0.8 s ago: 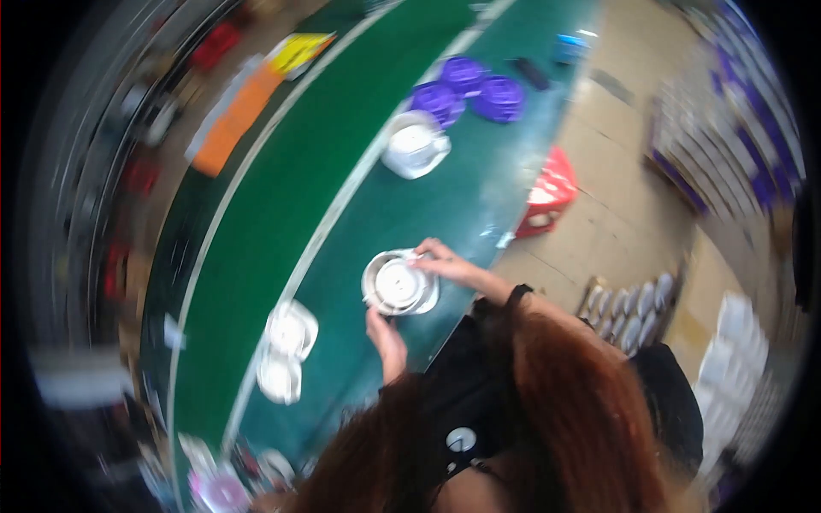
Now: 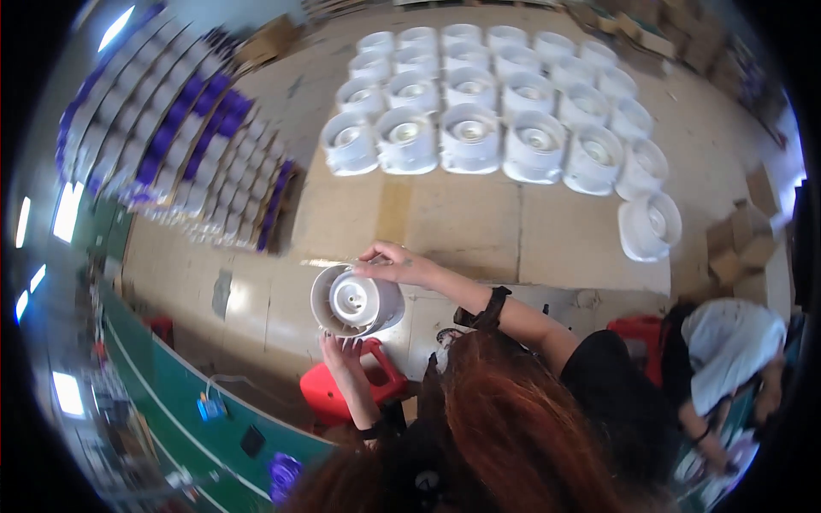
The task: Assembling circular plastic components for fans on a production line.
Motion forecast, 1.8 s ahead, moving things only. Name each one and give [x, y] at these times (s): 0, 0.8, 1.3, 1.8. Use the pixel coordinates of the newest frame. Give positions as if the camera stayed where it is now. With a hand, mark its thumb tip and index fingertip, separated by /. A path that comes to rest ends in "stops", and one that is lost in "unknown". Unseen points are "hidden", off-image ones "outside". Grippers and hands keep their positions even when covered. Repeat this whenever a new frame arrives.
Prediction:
white round plastic fan housing: [357, 300] [566, 244] [593, 233] [596, 224]
left hand: [324, 339]/[329, 324] [545, 216]/[546, 216] [574, 207]/[571, 210] [559, 226]/[558, 226]
right hand: [361, 274]/[363, 265] [599, 262]/[591, 258] [568, 256]/[627, 257] [571, 246]/[621, 246]

